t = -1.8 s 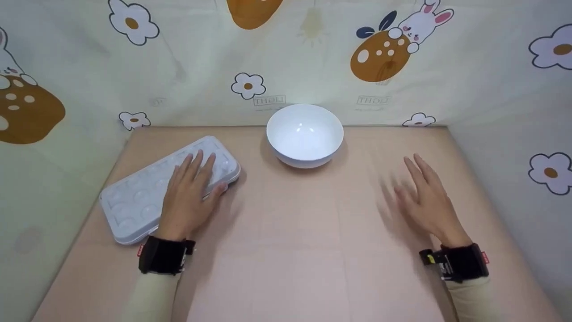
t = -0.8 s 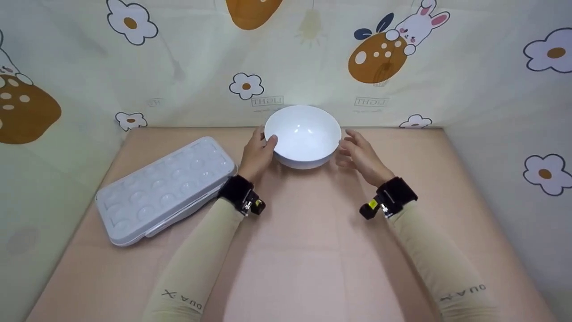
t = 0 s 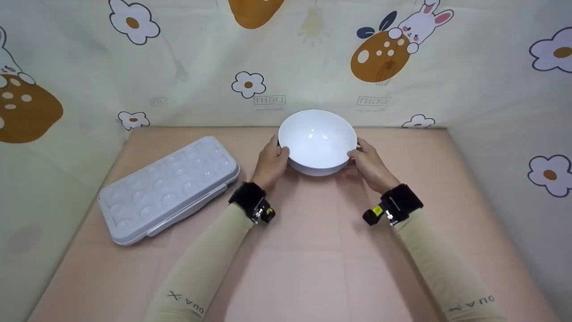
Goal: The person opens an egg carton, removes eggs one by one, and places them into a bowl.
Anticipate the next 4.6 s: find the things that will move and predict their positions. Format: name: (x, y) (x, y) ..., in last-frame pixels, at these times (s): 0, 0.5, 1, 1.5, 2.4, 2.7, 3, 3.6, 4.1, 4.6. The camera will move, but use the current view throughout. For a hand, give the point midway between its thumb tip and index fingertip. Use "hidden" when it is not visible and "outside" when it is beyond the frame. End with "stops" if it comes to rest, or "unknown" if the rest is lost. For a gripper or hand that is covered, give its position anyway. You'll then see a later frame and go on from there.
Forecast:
white bowl: (317, 141) (347, 155) (373, 168) (386, 174) stops
left hand: (280, 140) (309, 152) (332, 163) (344, 171) (343, 173) (323, 164) (275, 143) (150, 147) (101, 180) (105, 193)
right hand: (348, 148) (378, 162) (405, 177) (419, 184) (423, 176) (420, 161) (379, 147) (296, 149) (269, 160) (267, 163)

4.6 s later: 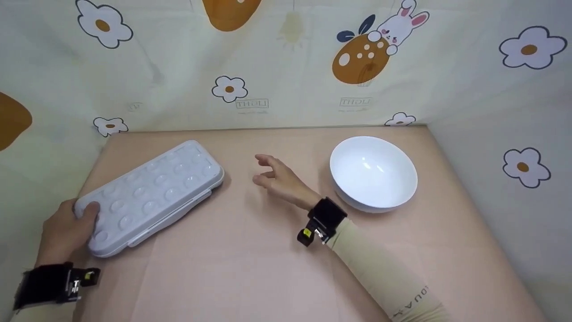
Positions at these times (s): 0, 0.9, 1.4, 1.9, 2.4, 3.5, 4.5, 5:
white plastic egg carton: (149, 197) (164, 192) (192, 182) (213, 180) (233, 178) (248, 175) stops
left hand: (79, 206) (94, 200) (126, 185) (152, 176) (175, 166) (194, 152) (231, 197) (231, 192)
right hand: (251, 169) (228, 178) (248, 165) (269, 168) (286, 174) (300, 188) (270, 194) (264, 187)

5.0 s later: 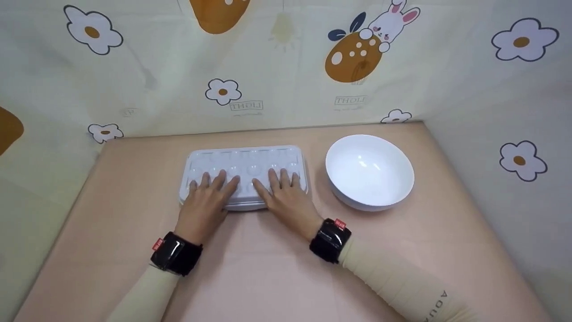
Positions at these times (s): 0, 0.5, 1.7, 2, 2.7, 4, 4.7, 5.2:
white plastic egg carton: (244, 177) (244, 178) (243, 178) (243, 179) (246, 174) (242, 168) (242, 160) (242, 155)
left hand: (228, 195) (226, 194) (227, 193) (226, 196) (206, 187) (194, 192) stops
right hand: (261, 189) (258, 189) (257, 189) (257, 191) (264, 189) (285, 127) (287, 107) (288, 100)

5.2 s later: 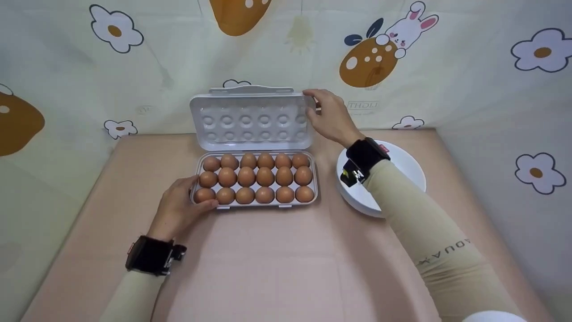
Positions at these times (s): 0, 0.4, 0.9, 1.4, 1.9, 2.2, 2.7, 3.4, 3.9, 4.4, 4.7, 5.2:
left hand: (205, 192) (205, 192) (205, 193) (205, 193) (203, 193) (202, 192) (217, 194) (245, 193) (269, 196) (297, 202) (305, 201) (307, 203)
right hand: (302, 103) (301, 101) (300, 107) (299, 111) (309, 116) (315, 136) (322, 154) (318, 172) (320, 178) (325, 182) stops

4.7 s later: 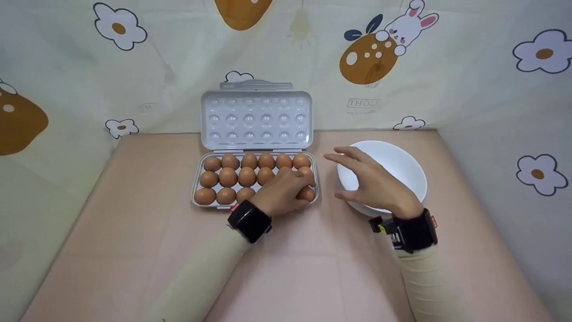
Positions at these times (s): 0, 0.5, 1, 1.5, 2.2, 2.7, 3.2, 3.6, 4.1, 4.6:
brown egg: (307, 194) (305, 193) (305, 194) (305, 193) (312, 157) (322, 159) (325, 162) (363, 155) (385, 163) (375, 169)
left hand: (306, 197) (308, 200) (306, 198) (305, 197) (310, 158) (315, 157) (316, 160) (303, 171) (286, 190) (284, 196)
right hand: (327, 178) (328, 177) (328, 175) (329, 174) (329, 160) (322, 164) (324, 166) (359, 161) (380, 167) (371, 175)

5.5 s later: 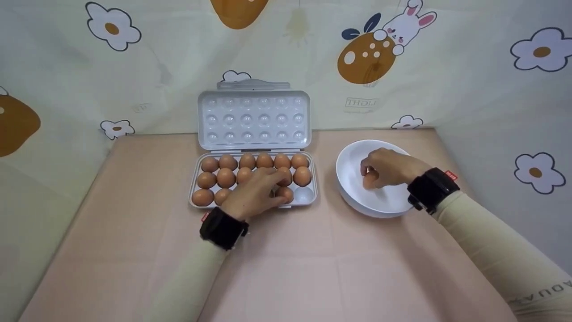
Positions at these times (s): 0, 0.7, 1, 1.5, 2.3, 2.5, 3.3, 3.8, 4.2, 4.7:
brown egg: (284, 195) (284, 195) (284, 195) (285, 195) (295, 176) (298, 172) (311, 161) (315, 164) (330, 157) (360, 146)
right hand: (365, 183) (361, 180) (358, 175) (355, 176) (350, 173) (342, 168) (314, 163) (313, 168) (329, 162) (359, 152)

